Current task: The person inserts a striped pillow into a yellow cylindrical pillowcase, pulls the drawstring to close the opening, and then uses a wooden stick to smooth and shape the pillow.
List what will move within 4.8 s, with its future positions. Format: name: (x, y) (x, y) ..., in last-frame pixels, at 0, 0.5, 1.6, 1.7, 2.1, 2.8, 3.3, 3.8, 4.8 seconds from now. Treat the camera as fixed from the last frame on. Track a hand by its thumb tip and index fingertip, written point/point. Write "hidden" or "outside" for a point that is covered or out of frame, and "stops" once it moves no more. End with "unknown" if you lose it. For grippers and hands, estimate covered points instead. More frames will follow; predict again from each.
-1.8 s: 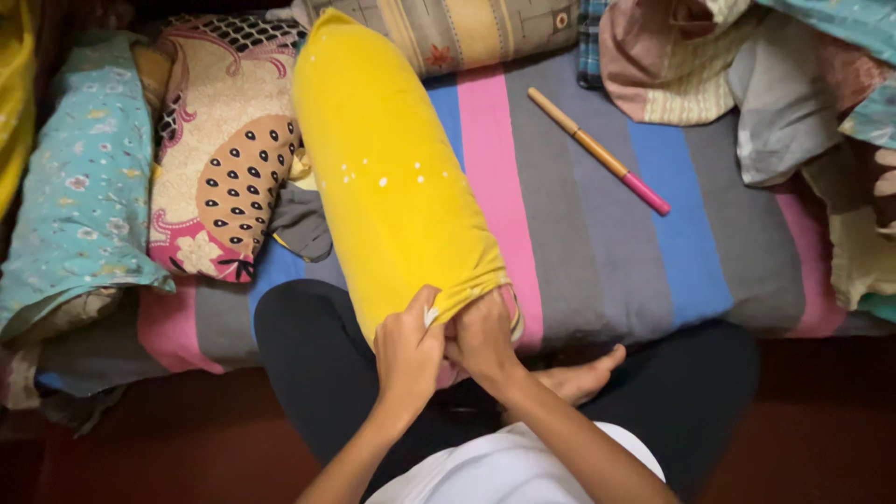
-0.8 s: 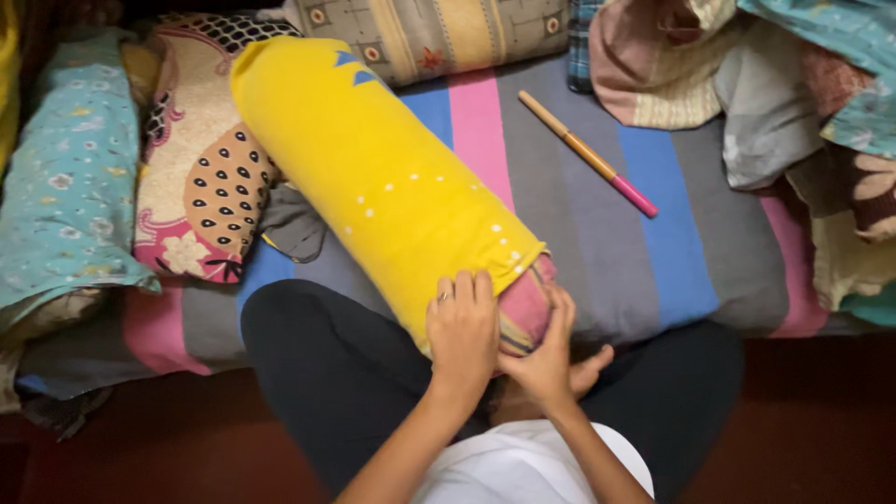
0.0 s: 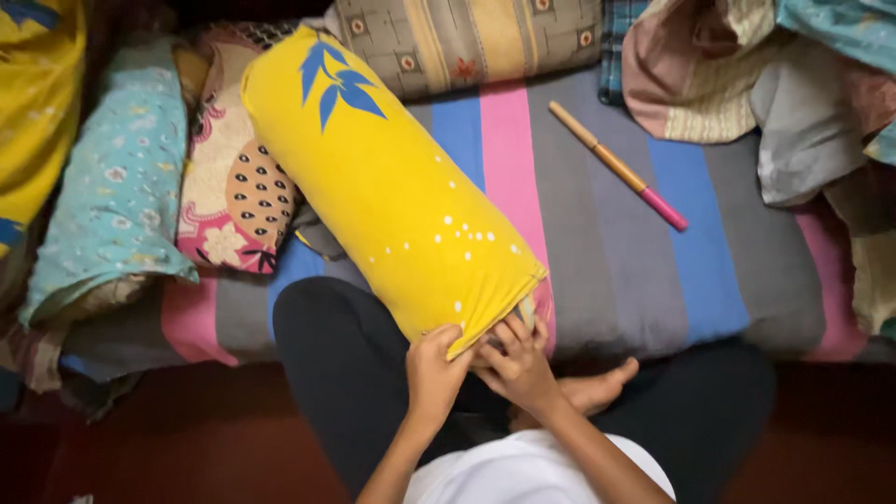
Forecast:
yellow cylindrical pillowcase: (392, 193) (394, 181) (460, 146) (481, 149) (478, 145) (476, 137) (442, 143) (421, 153) (398, 164)
pink striped bolster pillow: (533, 308) (545, 288) hidden hidden (549, 322) (549, 292) (532, 300) (521, 324) (495, 314)
left hand: (480, 337)/(459, 340) (510, 235)/(508, 230) (546, 376)/(530, 367) (495, 355)/(483, 357) (484, 319)/(483, 292) (525, 274)/(513, 275) (436, 311)/(447, 308) (477, 308)/(479, 277) (467, 319)/(446, 331)
right hand: (474, 359)/(478, 335) (508, 311)/(541, 277) (492, 335)/(499, 309) (487, 319)/(494, 293) (480, 344)/(487, 311) (485, 312)/(515, 284) (482, 343)/(455, 317) (486, 349)/(553, 290) (458, 355)/(465, 306)

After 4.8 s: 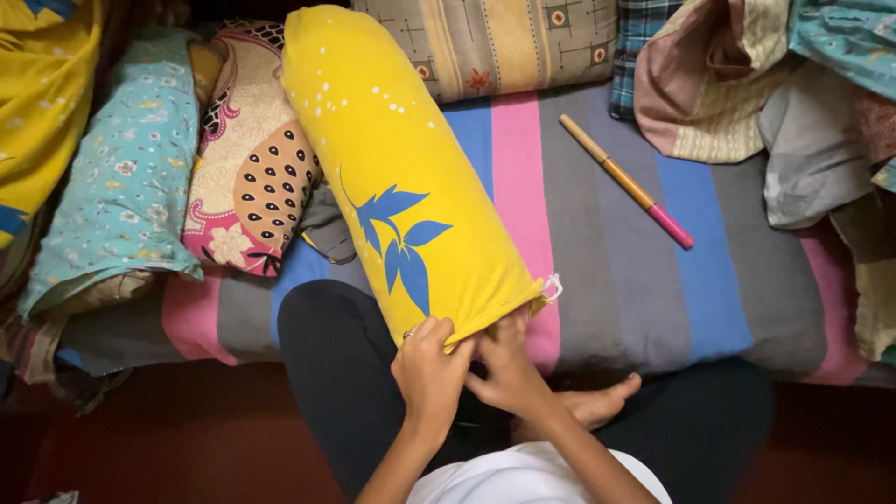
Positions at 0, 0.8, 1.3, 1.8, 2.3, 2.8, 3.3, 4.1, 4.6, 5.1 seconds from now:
yellow cylindrical pillowcase: (409, 175) (409, 209) (420, 195) (431, 200) (424, 199) (477, 190) (446, 183) (415, 182) (412, 202) (411, 186)
pink striped bolster pillow: (501, 328) (509, 373) (520, 333) hidden hidden hidden hidden hidden (464, 356) (524, 340)
left hand: (474, 331)/(452, 343) (468, 372)/(457, 351) (480, 313)/(493, 312) (535, 333)/(526, 344) (536, 345)/(527, 347) (488, 380)/(480, 379) (508, 354)/(506, 328) (393, 350)/(409, 340) (381, 360)/(398, 353) (473, 362)/(438, 341)
right hand: (463, 367)/(471, 318) (525, 371)/(548, 342) (541, 367)/(523, 350) (501, 367)/(502, 344) (497, 356)/(518, 333) (516, 366)/(536, 344) (499, 386)/(534, 348) (472, 371)/(449, 358) (470, 360)/(493, 320) (509, 367)/(497, 346)

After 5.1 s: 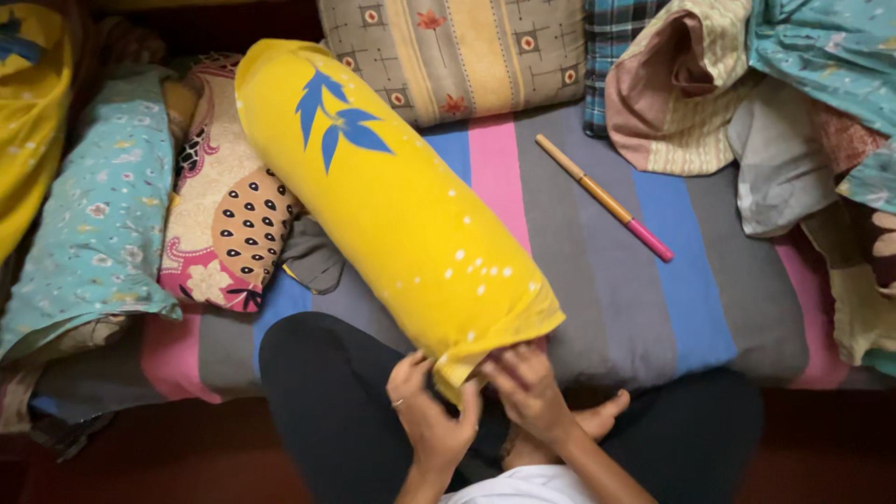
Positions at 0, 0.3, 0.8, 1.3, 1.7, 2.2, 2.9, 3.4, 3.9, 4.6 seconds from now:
yellow cylindrical pillowcase: (396, 210) (411, 198) (410, 203) (403, 223) (390, 236) (380, 225) (440, 204) (415, 220) (415, 210) (427, 218)
left hand: (465, 383)/(429, 363) (556, 301)/(551, 250) (533, 333)/(530, 304) (535, 384)/(525, 386) (489, 411)/(475, 424) (502, 353)/(497, 334) (536, 428)/(524, 436) (498, 399)/(460, 353) (483, 331)/(491, 333) (549, 352)/(545, 310)
right hand: (502, 386)/(489, 365) (530, 363)/(547, 322) (524, 367)/(551, 324) (483, 373)/(485, 343) (492, 388)/(492, 365) (489, 356)/(497, 334) (489, 355)/(489, 332) (477, 383)/(465, 356) (507, 373)/(504, 352) (528, 354)/(528, 326)

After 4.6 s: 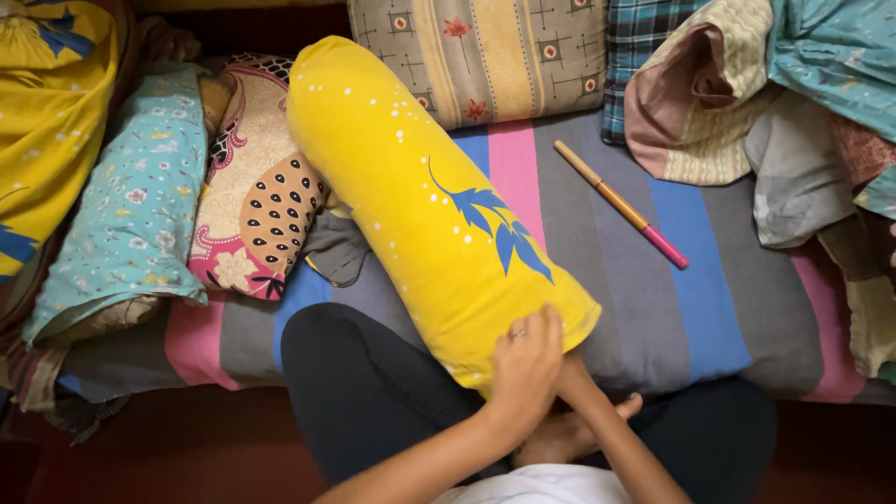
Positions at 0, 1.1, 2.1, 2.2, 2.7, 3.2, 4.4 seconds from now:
yellow cylindrical pillowcase: (434, 213) (439, 217) (435, 221) (431, 200) (407, 180) (416, 182) (416, 191)
left hand: (551, 344)/(548, 303) (482, 410)/(499, 404) (551, 391)/(545, 386) (544, 415)/(533, 414) (509, 350)/(488, 308) (508, 325)/(512, 298) (479, 330)/(480, 296)
right hand: (528, 350)/(529, 324) (463, 364)/(460, 338) (469, 371)/(468, 340) (471, 367)/(469, 336) (485, 327)/(478, 299) (485, 337)/(483, 307) (500, 350)/(497, 325)

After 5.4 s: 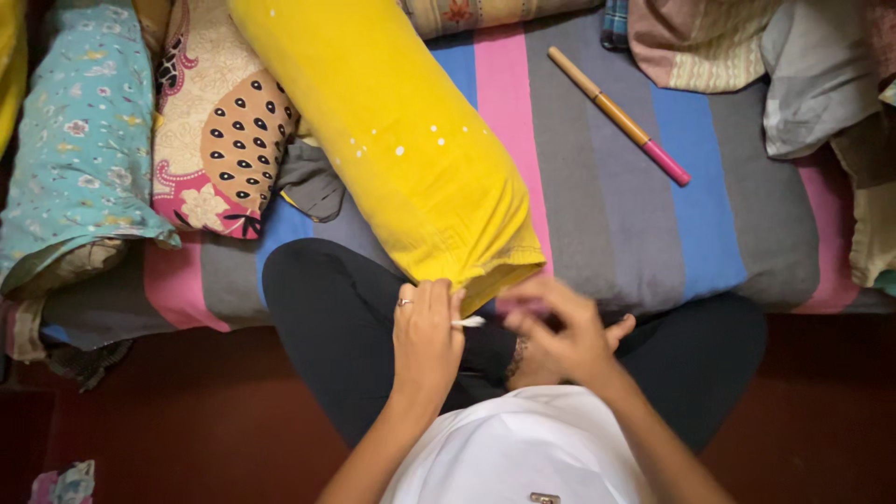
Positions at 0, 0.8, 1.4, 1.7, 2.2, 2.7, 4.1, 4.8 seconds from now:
yellow cylindrical pillowcase: (395, 129) (398, 131) (417, 142) (413, 139) (404, 136) (403, 130) (855, 248) (327, 81)
left hand: (463, 293)/(451, 286) (486, 314)/(486, 300) (466, 286)/(474, 281) (468, 289)/(481, 285) (466, 307)/(479, 288) (432, 260)/(450, 267) unknown
right hand: (510, 319)/(510, 297) (455, 125)/(447, 105) (489, 327)/(488, 281) (481, 315)/(485, 299) (512, 360)/(516, 356) (433, 296)/(432, 252) (546, 18)/outside (468, 167)/outside

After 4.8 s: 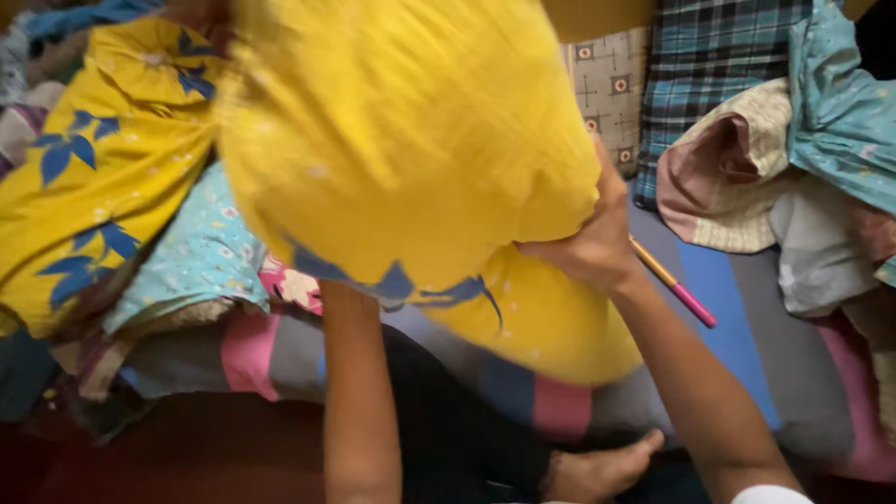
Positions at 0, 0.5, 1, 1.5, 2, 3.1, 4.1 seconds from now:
yellow cylindrical pillowcase: (434, 182) (537, 268) (564, 247) (518, 261) (554, 241) (517, 255) (526, 272)
left hand: (313, 156)/(325, 134) (393, 243)/(406, 240) (338, 255)/(350, 254) (272, 206)/(285, 195) (267, 264)/(281, 257) (380, 352)/(367, 339) (384, 372)/(376, 360)
right hand: (513, 239)/(547, 133) (544, 339)/(543, 332) (423, 302)/(423, 271) (338, 303)/(337, 317) (417, 317)/(418, 320) (363, 316)/(356, 313) (484, 274)/(481, 273)

